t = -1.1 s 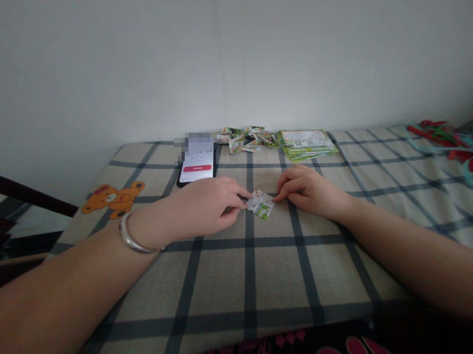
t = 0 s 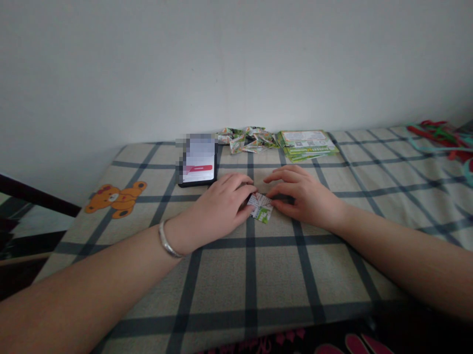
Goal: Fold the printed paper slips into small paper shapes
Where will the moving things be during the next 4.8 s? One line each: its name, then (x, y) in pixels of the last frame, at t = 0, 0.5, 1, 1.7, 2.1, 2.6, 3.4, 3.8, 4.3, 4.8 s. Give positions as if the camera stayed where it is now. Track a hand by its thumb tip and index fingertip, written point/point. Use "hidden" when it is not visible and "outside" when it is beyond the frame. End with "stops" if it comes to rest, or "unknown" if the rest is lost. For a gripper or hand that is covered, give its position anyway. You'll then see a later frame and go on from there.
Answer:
folded green and white printed paper slip: (261, 207) (260, 212) (262, 201) (263, 198) (263, 199) (262, 205) (264, 202) (264, 205) (263, 206) (263, 201)
left hand: (254, 205)/(257, 191) (255, 202)/(254, 199) (259, 197)/(256, 199) (252, 204)/(255, 206) (250, 207)/(258, 207) (247, 208)/(251, 208) (252, 204)/(251, 201) (255, 212)/(251, 204) (256, 209)/(253, 204) (253, 204)/(249, 206)
right hand: (274, 202)/(269, 200) (273, 203)/(272, 203) (278, 195)/(276, 195) (275, 210)/(271, 210) (272, 213)/(269, 214) (276, 209)/(264, 198) (274, 211)/(264, 197) (272, 215)/(265, 198) (276, 211)/(270, 204) (277, 207)/(273, 206)

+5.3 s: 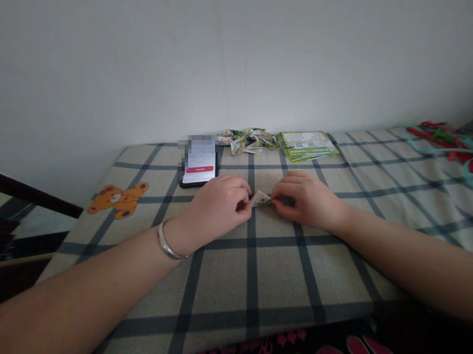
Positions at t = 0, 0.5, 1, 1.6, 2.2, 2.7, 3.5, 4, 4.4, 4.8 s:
left hand: (250, 203)/(245, 209) (252, 200)/(246, 206) (249, 202)/(244, 205) (250, 202)/(247, 199) (253, 205)/(256, 199) (252, 204)/(258, 202) (254, 206)/(258, 204) (255, 208)/(260, 207) stops
right hand: (276, 201)/(274, 203) (275, 198)/(268, 192) (272, 203)/(266, 203) (269, 204)/(266, 205) (268, 202)/(267, 205) (269, 202)/(265, 202) (269, 201)/(264, 202) (271, 204)/(264, 204) (272, 207)/(266, 207) (276, 206)/(267, 208)

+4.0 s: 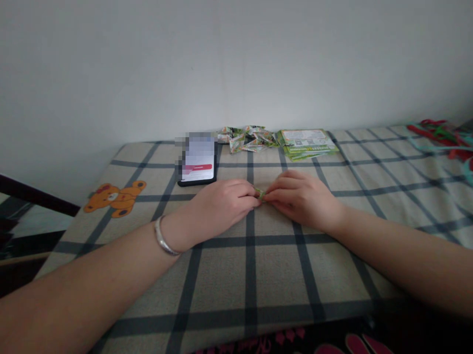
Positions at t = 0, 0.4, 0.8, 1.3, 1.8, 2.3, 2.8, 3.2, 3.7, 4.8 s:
left hand: (256, 206)/(260, 204) (252, 206)/(257, 204) (251, 207)/(259, 206) (250, 207)/(254, 207) (247, 210)/(255, 208) (245, 210)/(256, 208) (244, 209)/(256, 208) (242, 208)/(256, 209) (249, 203)/(253, 201) (256, 195)/(253, 192)
right hand: (272, 201)/(265, 202) (273, 204)/(267, 204) (278, 203)/(268, 205) (277, 206)/(270, 205) (278, 205)/(272, 205) (284, 202)/(276, 205) (289, 200)/(278, 203) (290, 195)/(280, 204) (285, 198)/(277, 203) (273, 197)/(267, 198)

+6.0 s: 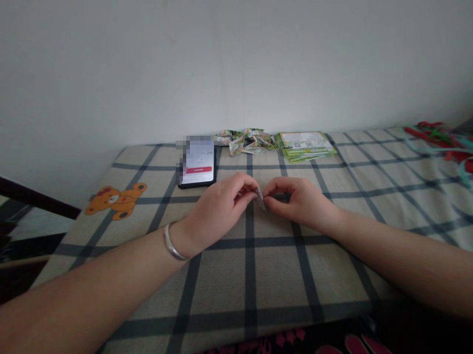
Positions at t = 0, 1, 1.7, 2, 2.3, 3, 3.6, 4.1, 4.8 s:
left hand: (253, 194)/(257, 191) (255, 197)/(259, 182) (255, 192)/(257, 186) (254, 192)/(259, 186) (256, 198)/(261, 188) (257, 199)/(262, 185) (257, 200)/(261, 187) (252, 196)/(259, 193) (260, 202)/(257, 186)

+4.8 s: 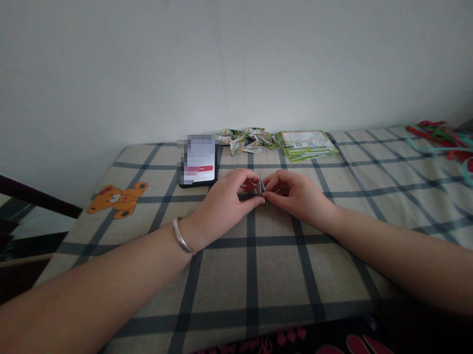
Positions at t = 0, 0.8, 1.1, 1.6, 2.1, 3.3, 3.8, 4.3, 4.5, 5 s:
folded green and white printed paper slip: (262, 189) (260, 191) (261, 196) (263, 200) (264, 201) (261, 197) (261, 199) (263, 195) stops
left hand: (263, 200)/(260, 184) (259, 198)/(261, 184) (260, 199)/(262, 191) (258, 204)/(265, 200) (256, 205)/(265, 204) (254, 198)/(263, 185) (258, 204)/(258, 190) (260, 199)/(257, 193) (266, 201)/(265, 195) (264, 199)/(256, 198)
right hand: (263, 196)/(268, 195) (263, 196)/(267, 190) (266, 196)/(267, 193) (269, 196)/(267, 198) (271, 201)/(268, 203) (272, 210)/(269, 211) (270, 203)/(272, 196) (267, 204)/(271, 200) (268, 199)/(270, 196) (268, 197)/(271, 198)

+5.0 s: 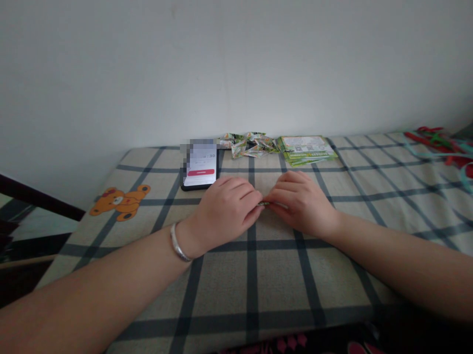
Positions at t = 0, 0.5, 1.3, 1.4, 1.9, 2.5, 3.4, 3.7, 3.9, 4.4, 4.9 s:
folded green and white printed paper slip: (264, 204) (264, 202) (263, 199) (264, 201) (264, 200) (263, 200) (263, 198) stops
left hand: (262, 206)/(255, 205) (260, 202)/(252, 204) (260, 203)/(251, 204) (261, 204)/(250, 205) (259, 202)/(255, 204) (260, 202)/(257, 204) (257, 201)/(257, 202) (257, 201)/(258, 201) (260, 201)/(258, 203) (253, 198)/(256, 198) (250, 196)/(254, 191)
right hand: (266, 204)/(269, 205) (265, 209)/(271, 210) (265, 205)/(266, 203) (267, 201)/(269, 201) (267, 204)/(264, 201) (269, 203)/(267, 206) (269, 202)/(262, 199) (269, 202)/(265, 201) (267, 204)/(266, 203) (272, 202)/(271, 202) (277, 199)/(276, 187)

